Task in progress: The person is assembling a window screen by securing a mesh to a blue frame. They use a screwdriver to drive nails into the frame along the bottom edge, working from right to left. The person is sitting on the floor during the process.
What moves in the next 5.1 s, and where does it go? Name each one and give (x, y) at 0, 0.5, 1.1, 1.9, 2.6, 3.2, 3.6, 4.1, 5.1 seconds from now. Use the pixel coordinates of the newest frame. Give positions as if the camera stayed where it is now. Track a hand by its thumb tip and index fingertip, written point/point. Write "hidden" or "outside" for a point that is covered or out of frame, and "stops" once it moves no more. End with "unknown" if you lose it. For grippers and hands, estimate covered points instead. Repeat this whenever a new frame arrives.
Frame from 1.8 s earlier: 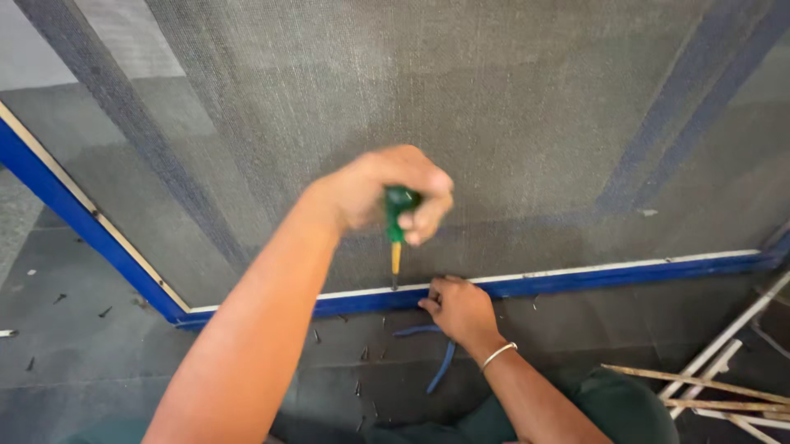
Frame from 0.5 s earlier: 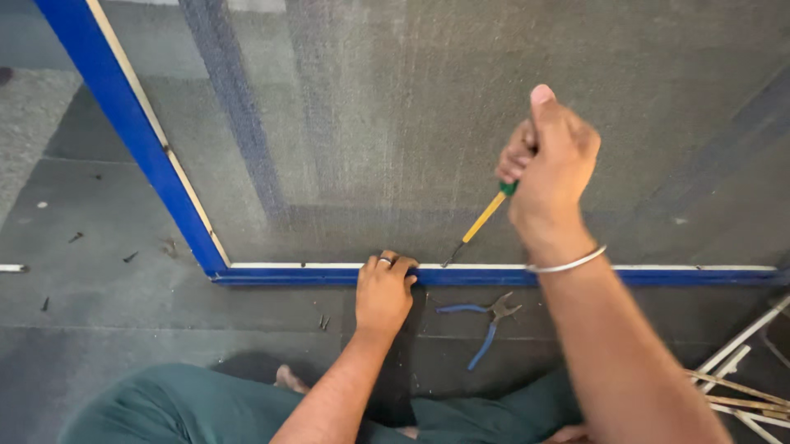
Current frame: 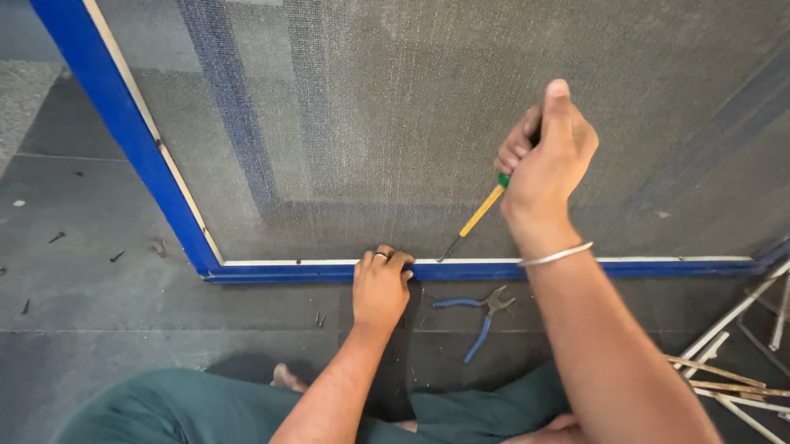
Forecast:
green-handled screwdriver with yellow shaft: (501, 186) (507, 188) (490, 210) (491, 207) (455, 210) (494, 202) (495, 203) (494, 133) (515, 196)
left hand: (409, 272)/(409, 260) (412, 274)/(413, 261) (410, 275)/(410, 262) (401, 275)/(401, 262) (392, 280)/(392, 268) (444, 234)/(433, 205) (605, 151)/(590, 158) (547, 90)/(509, 135) (571, 130)/(541, 123)
right hand: (558, 83)/(537, 135) (577, 86)/(546, 137) (545, 101)/(541, 164) (545, 106)/(523, 156) (483, 136)/(470, 158) (524, 170)/(529, 136) (506, 193)/(516, 158) (485, 258)/(486, 247) (473, 257)/(472, 250)

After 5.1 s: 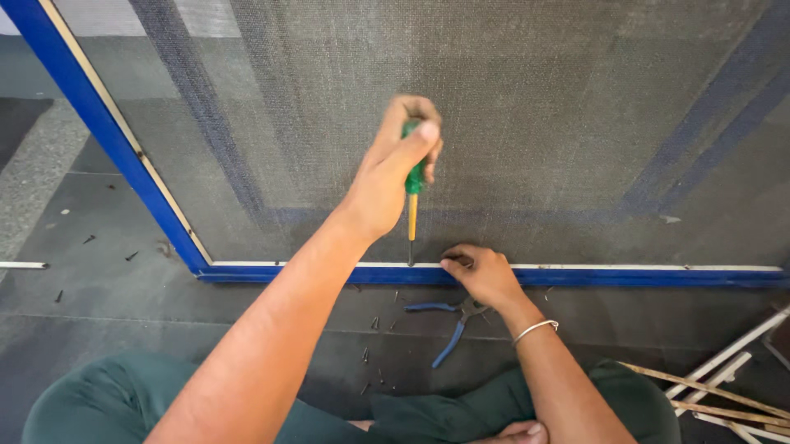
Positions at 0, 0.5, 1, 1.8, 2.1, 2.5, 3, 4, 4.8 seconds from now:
green-handled screwdriver with yellow shaft: (413, 191) (428, 190) (428, 196) (423, 182) (434, 186) (422, 192) (419, 194) (400, 189) (375, 190)
left hand: (447, 128)/(439, 124) (459, 147)/(424, 135) (447, 179)/(479, 141) (457, 160)/(423, 149) (466, 150)/(477, 145) (453, 133)/(421, 166) (461, 142)/(427, 177) (434, 124)/(376, 132) (400, 165)/(339, 156)
right hand: (444, 263)/(447, 257) (438, 269)/(442, 260) (439, 266)/(441, 260) (435, 271)/(438, 262) (433, 269)/(435, 261) (433, 268)/(435, 261) (435, 267)/(436, 261) (434, 266)/(434, 257) (418, 274)/(422, 263)

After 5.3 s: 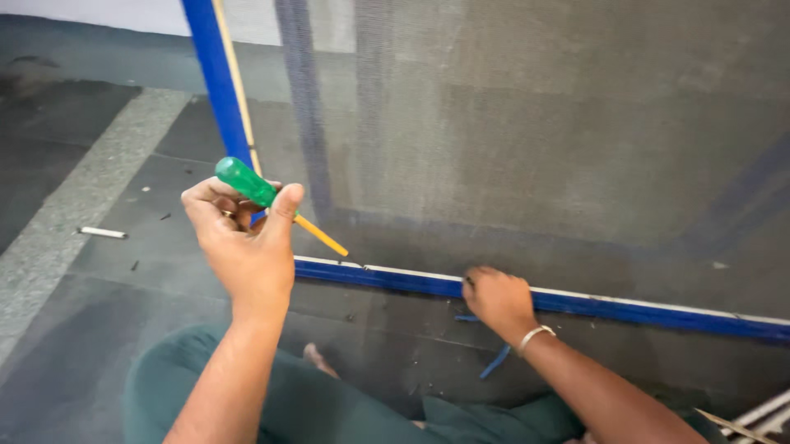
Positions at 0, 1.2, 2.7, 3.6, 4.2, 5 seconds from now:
green-handled screwdriver with yellow shaft: (290, 212) (261, 202) (281, 190) (301, 121) (306, 187) (301, 193)
left hand: (297, 186)/(238, 182) (222, 142)/(251, 181) (240, 89)/(262, 118) (311, 95)/(326, 124) (315, 171)/(339, 143) (334, 152)/(323, 176)
right hand: (465, 280)/(470, 279) (407, 286)/(411, 281) stops

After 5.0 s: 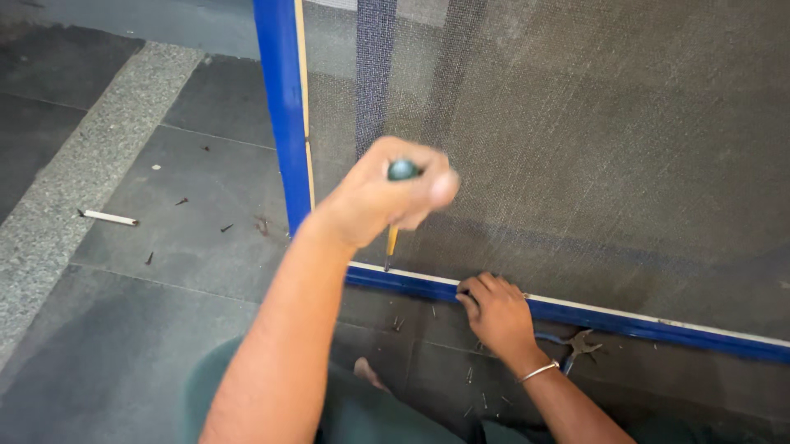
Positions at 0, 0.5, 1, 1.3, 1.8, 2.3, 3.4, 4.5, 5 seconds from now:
green-handled screwdriver with yellow shaft: (395, 222) (407, 221) (419, 211) (425, 206) (421, 202) (385, 135) (402, 191) (397, 214) (398, 218)
left hand: (445, 176)/(417, 198) (440, 165)/(416, 211) (439, 120)/(441, 167) (475, 140)/(431, 165) (473, 138)/(440, 181) (416, 87)/(416, 112) (431, 187)/(410, 175) (383, 279)/(385, 262) (383, 277)/(384, 262)
right hand: (460, 299)/(463, 294) (459, 298)/(462, 292) (459, 298)/(461, 291) (457, 297)/(461, 292) (458, 297)/(461, 291) (459, 298)/(460, 292) (431, 170)/(433, 133) (400, 86)/(397, 121) (389, 115)/(423, 161)

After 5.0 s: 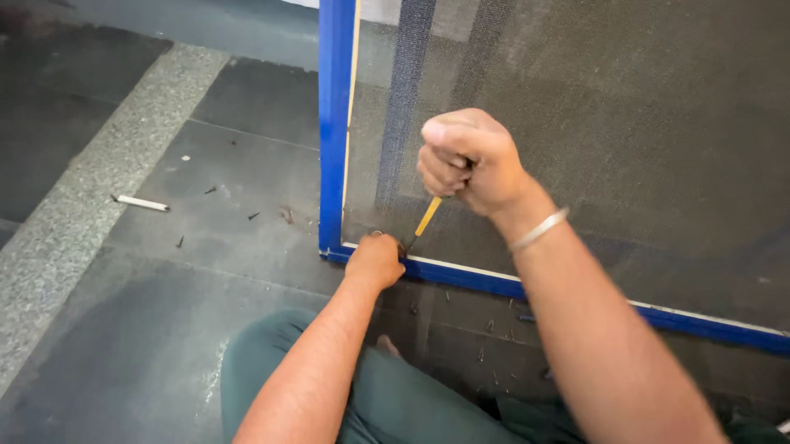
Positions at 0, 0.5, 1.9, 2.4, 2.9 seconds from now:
green-handled screwdriver with yellow shaft: (438, 197) (452, 172) (451, 195) (467, 191) (490, 197)
left hand: (398, 269)/(398, 255) (395, 262)/(391, 251) (410, 256)/(394, 249) stops
right hand: (438, 107)/(459, 149) (465, 90)/(462, 119) (444, 166)/(461, 129) (477, 187)/(479, 164) (494, 189)/(504, 159)

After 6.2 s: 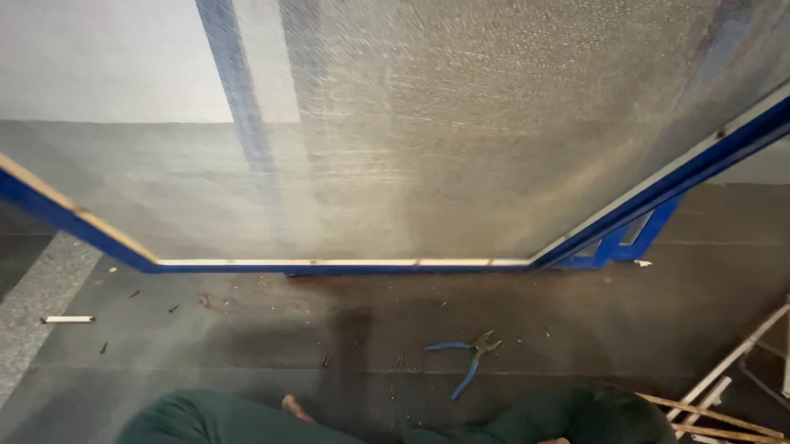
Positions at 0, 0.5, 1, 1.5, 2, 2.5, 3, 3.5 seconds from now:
green-handled screwdriver with yellow shaft: hidden hidden hidden (568, 285) (573, 232) (564, 230) (557, 218) (552, 218)
blue-framed mesh window screen: (383, 111) (393, 125) (395, 136) (388, 158) stops
left hand: outside (66, 146)/(63, 137) (230, 225)/(170, 210) (394, 335)/(366, 291) (381, 322)/(362, 284) (383, 330)/(364, 287) stops

